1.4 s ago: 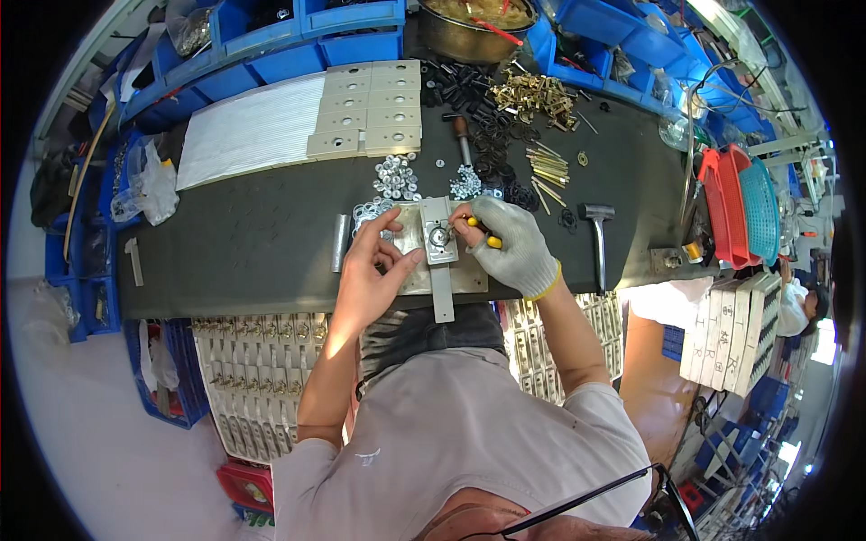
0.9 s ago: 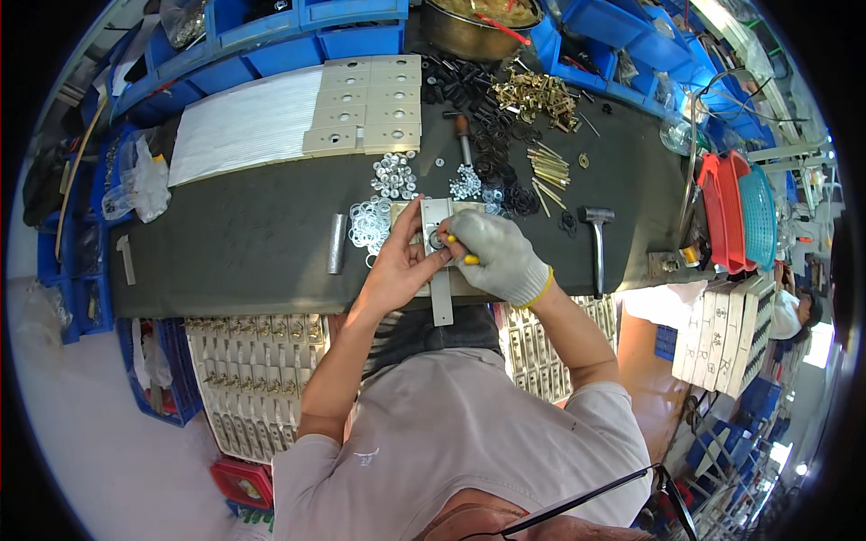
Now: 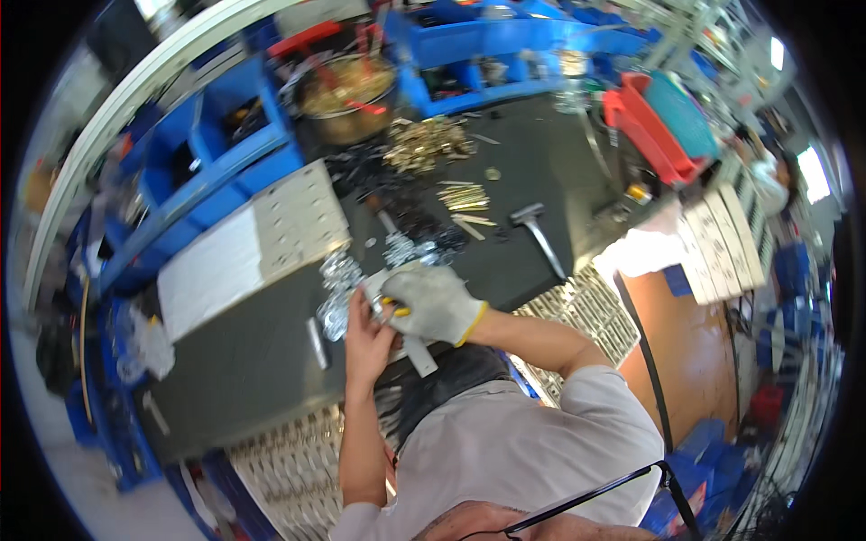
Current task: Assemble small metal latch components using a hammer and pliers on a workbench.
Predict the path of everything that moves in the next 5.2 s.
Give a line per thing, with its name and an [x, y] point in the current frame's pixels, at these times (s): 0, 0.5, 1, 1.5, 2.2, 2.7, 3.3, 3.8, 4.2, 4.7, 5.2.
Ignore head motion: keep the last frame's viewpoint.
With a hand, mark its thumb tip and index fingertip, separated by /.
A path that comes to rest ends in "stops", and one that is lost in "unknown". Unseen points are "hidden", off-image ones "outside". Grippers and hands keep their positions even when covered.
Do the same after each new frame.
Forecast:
long grey metal latch plate: [399, 326] [380, 334] hidden hidden [387, 333] stops
yellow-handled pliers: [394, 307] [373, 315] hidden hidden [465, 187] [488, 278] [412, 289] [401, 306] [406, 311] [449, 261] [378, 284]
small round brass latch cam: hidden hidden hidden hidden hidden [462, 282] [385, 307] [379, 312] [380, 314] stops
left hand: [392, 320]/[362, 285] [376, 291]/[352, 263] [424, 277]/[408, 241] [470, 271]/[461, 231] [384, 327]/[349, 300] [384, 326]/[349, 299] [393, 321]/[355, 294] [396, 325]/[360, 292] [395, 323]/[368, 294] [391, 321]/[380, 301] [392, 322]/[381, 304]
right hand: [383, 313]/[390, 300] [371, 318]/[374, 305] [416, 173]/[420, 167] [410, 166]/[414, 157] [458, 195]/[460, 194] [478, 285]/[475, 265] [387, 301]/[392, 285] [389, 319]/[388, 303] [401, 317]/[389, 304] [504, 211]/[428, 284] [359, 270]/[376, 301]

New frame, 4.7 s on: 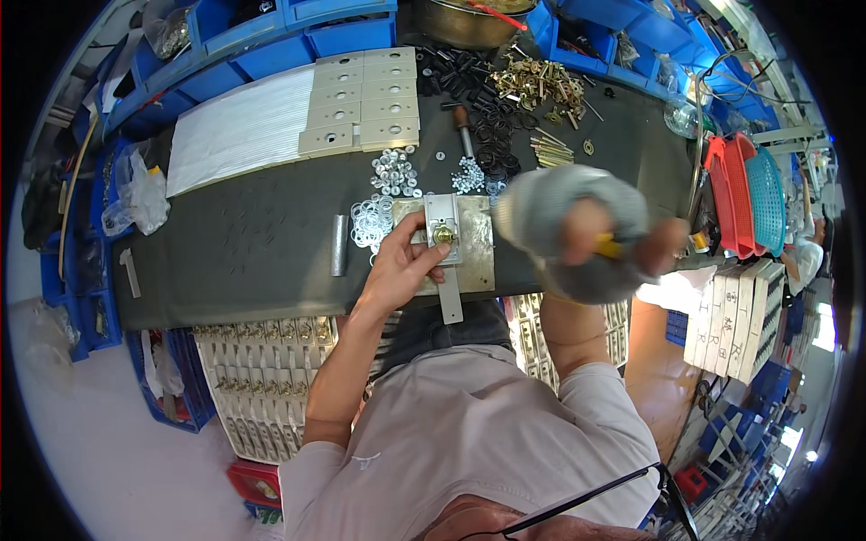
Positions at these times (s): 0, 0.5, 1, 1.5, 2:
yellow-handled pliers: [608, 246] [485, 214] [481, 240] [470, 257] [473, 260]
right hand: [689, 236]/[568, 255] [481, 189]/[464, 228] [458, 254]/[453, 227] [457, 253]/[453, 237] [466, 256]/[459, 238]

